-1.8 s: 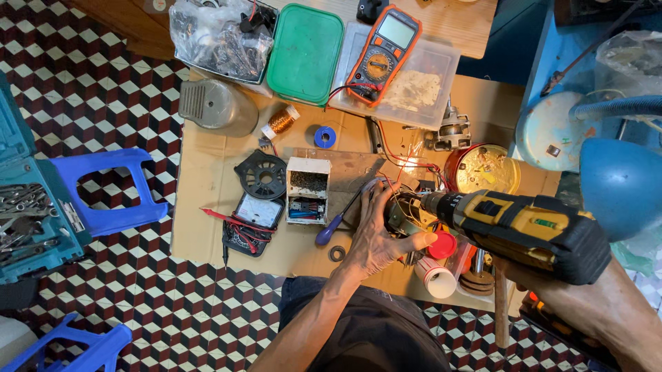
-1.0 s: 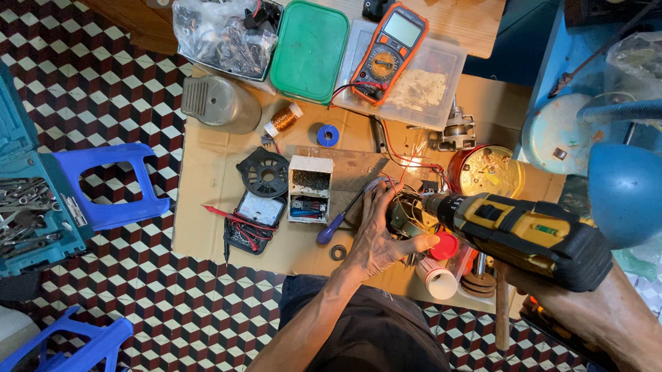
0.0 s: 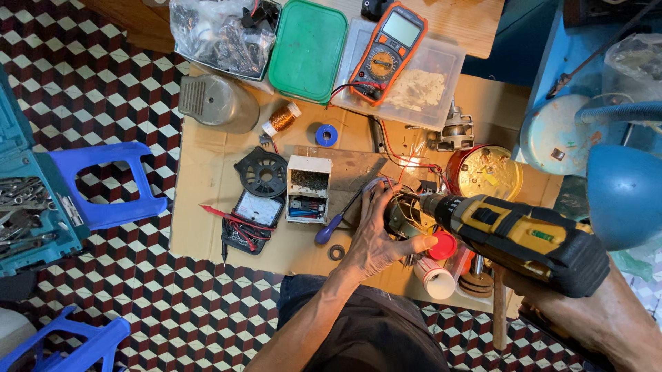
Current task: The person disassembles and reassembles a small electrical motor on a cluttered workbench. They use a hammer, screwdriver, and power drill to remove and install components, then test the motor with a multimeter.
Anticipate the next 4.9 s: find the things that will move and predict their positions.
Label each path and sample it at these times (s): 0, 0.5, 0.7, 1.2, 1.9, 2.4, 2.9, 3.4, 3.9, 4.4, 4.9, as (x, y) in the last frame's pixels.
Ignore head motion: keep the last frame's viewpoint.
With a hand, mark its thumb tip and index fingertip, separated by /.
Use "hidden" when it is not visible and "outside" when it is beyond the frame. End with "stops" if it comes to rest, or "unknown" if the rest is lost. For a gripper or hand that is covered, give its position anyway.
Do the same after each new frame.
yellow and black cordless drill: (524, 243) (523, 244) (517, 244) (516, 230) (537, 220) (542, 218) (541, 214) (543, 212) (549, 209) (535, 212) (496, 210)
left hand: (429, 248)/(397, 183) (429, 248)/(397, 183) (429, 248)/(398, 184) (436, 248)/(384, 182) (443, 249)/(389, 181) (444, 248)/(388, 181) (441, 247)/(392, 180) stops
right hand: (503, 281)/(497, 251) (502, 284)/(493, 247) (502, 279)/(500, 255) (509, 266)/(505, 246) (514, 260)/(518, 230) (513, 256)/(521, 232) (506, 250)/(512, 228) (511, 250)/(514, 218) (521, 248)/(525, 222) (517, 251)/(517, 217) (500, 249)/(502, 227)

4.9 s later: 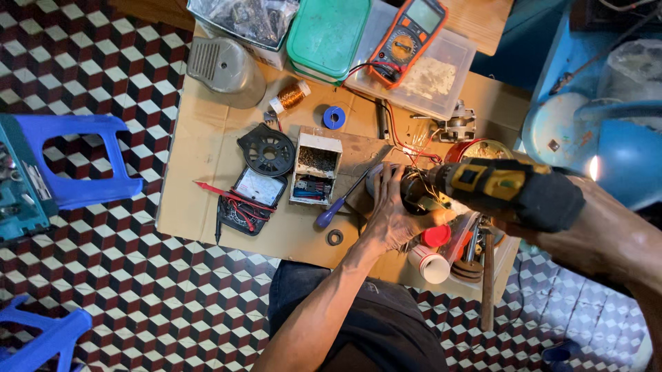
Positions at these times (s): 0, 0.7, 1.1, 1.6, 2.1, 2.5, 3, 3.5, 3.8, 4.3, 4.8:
yellow and black cordless drill: (505, 192) (517, 312) (527, 313) (520, 303) (517, 301) (509, 296) (521, 284) (528, 281) (527, 266) (530, 263) (537, 261)
small electric fan motor with wires: (419, 193) (427, 194) (426, 193) (426, 192) (424, 191) (427, 195) (429, 196) (428, 194) (427, 191) (428, 185) (432, 183)
left hand: (447, 226)/(399, 164) (449, 221)/(435, 171) (444, 219)/(429, 169) (442, 219)/(429, 169) (441, 219)/(424, 168) (444, 220)/(432, 169) (448, 221)/(434, 165) (445, 218)/(431, 160) (445, 213)/(434, 161) (442, 205)/(432, 154) (447, 204)/(433, 154)
right hand: (508, 228)/(509, 209) (479, 329)/(482, 319) (486, 330)/(481, 317) (480, 317)/(483, 307) (478, 316)/(478, 312) (481, 320)/(485, 288) (502, 312)/(503, 280) (501, 308)/(501, 276) (507, 300)/(502, 273) (503, 291)/(491, 255) (506, 286)/(500, 262)

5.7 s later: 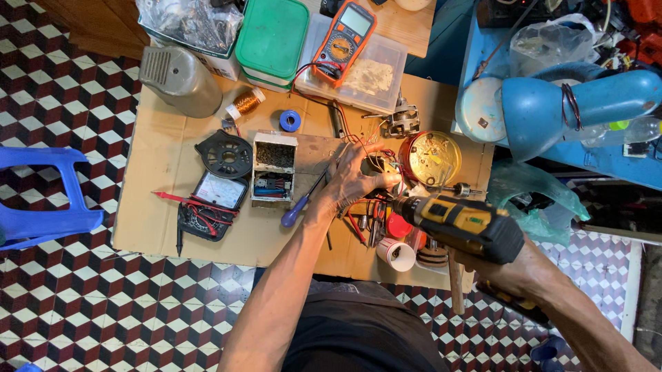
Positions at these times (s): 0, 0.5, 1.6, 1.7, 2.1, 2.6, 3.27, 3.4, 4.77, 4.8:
yellow and black cordless drill: (465, 226) (450, 221) (439, 207) (443, 206) (434, 195) (444, 198) (439, 205) (436, 207) (443, 199) (443, 199)
small electric fan motor with wires: (378, 167) (369, 171) (359, 187) (360, 188) stops
left hand: (395, 184)/(382, 145) (388, 171)/(383, 161) (367, 219)/(351, 164) (367, 217)/(351, 166) (369, 217)/(353, 167) (368, 217)/(353, 169) (368, 219)/(353, 170) (369, 219)/(353, 169) (363, 217)/(357, 167) (364, 218)/(357, 167)
right hand: (446, 257)/(440, 231) (437, 247)/(435, 217) (406, 229)/(405, 205) (404, 229)/(408, 208) (400, 223)/(401, 195) (408, 224)/(412, 210) (400, 231)/(409, 215) (398, 229)/(410, 211) (418, 227)/(413, 192) (419, 227)/(411, 190)

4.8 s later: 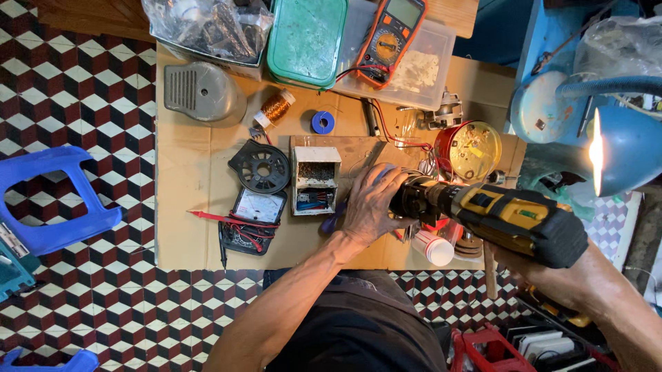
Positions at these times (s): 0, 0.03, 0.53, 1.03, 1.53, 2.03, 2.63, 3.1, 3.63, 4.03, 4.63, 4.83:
yellow and black cordless drill: (512, 221) (513, 222) (501, 250) outside (590, 311) (574, 252) (581, 176) (552, 170) (537, 166) stops
small electric fan motor with wires: (412, 197) (412, 198) (409, 199) (412, 206) (395, 198) (368, 189) (364, 193) (360, 201) (366, 184) (397, 185) (415, 186) (407, 186)
left hand: (411, 224)/(404, 173) (411, 225)/(404, 174) (411, 227)/(406, 177) (404, 230)/(402, 184) (386, 221)/(380, 186) (360, 216)/(349, 185) (359, 221)/(346, 181) (361, 224)/(344, 185) (357, 210)/(346, 181) (404, 210)/(390, 162) (435, 208)/(407, 172) (422, 179)/(395, 161)
right hand: (486, 252)/(478, 212) (488, 252)/(477, 211) (483, 274)/(479, 218) (552, 359)/(561, 343) (537, 284)/(529, 273) (518, 235)/(509, 226) (516, 161)/(503, 162) (491, 147)/(479, 145) (488, 160)/(495, 155) (497, 234)/(496, 225) (473, 266)/(467, 259) (461, 246)/(452, 234)

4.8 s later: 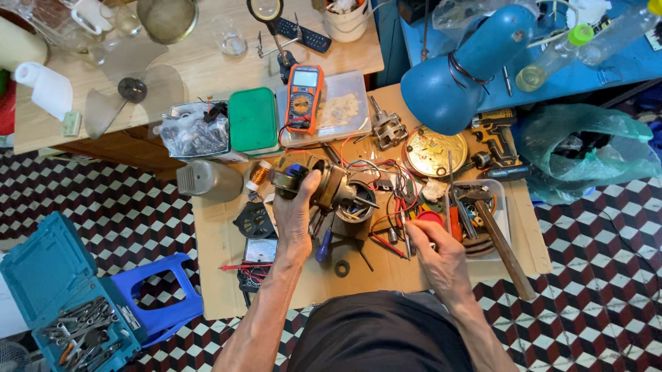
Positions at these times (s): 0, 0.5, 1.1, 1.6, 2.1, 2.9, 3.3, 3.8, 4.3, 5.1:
small electric fan motor with wires: (319, 186) (328, 198) (332, 198) (337, 196) (341, 207) (341, 205) (341, 206) (339, 205) (324, 183) (352, 186)
left hand: (315, 173)/(310, 171) (306, 190)/(319, 191) (309, 189)/(325, 187) (321, 187)/(335, 186) (320, 199)/(335, 196) (321, 198)/(335, 196) (321, 199)/(334, 195) (320, 197)/(337, 195) (325, 176)/(315, 172) (381, 193)/(344, 169)
right hand: (412, 231)/(408, 224) (390, 216)/(388, 216) (394, 215)/(393, 213) (405, 217)/(403, 206) (410, 224)/(406, 215) (420, 215)/(422, 218) (418, 204)/(412, 233) (421, 211)/(412, 230) (415, 199)/(405, 212) (403, 190)/(400, 191)

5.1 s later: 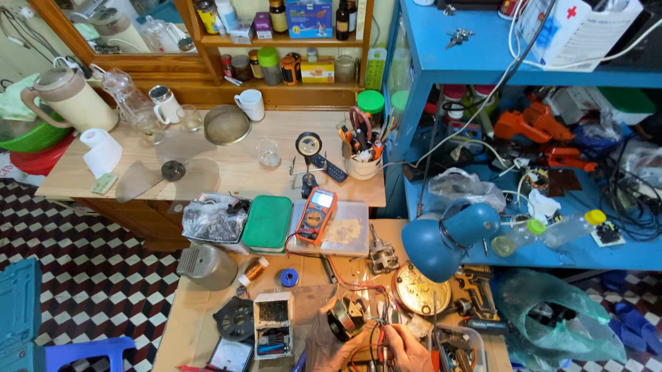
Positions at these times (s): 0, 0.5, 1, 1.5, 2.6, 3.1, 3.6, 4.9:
small electric fan motor with wires: (345, 315) (345, 327) (345, 327) (345, 327) (345, 327) (345, 327) (345, 327) (353, 346)
orange-handled screwdriver: hidden hidden hidden (396, 153) outside outside outside outside
left hand: (371, 330)/(341, 297) (292, 304)/(281, 290) (316, 329)/(317, 325) (306, 323)/(307, 319) outside outside (287, 315)/(296, 299) outside/(343, 324)
right hand: (391, 329)/(387, 328) (354, 187)/(351, 188) (388, 145)/(396, 145) (402, 138)/(407, 147) outside outside outside outside

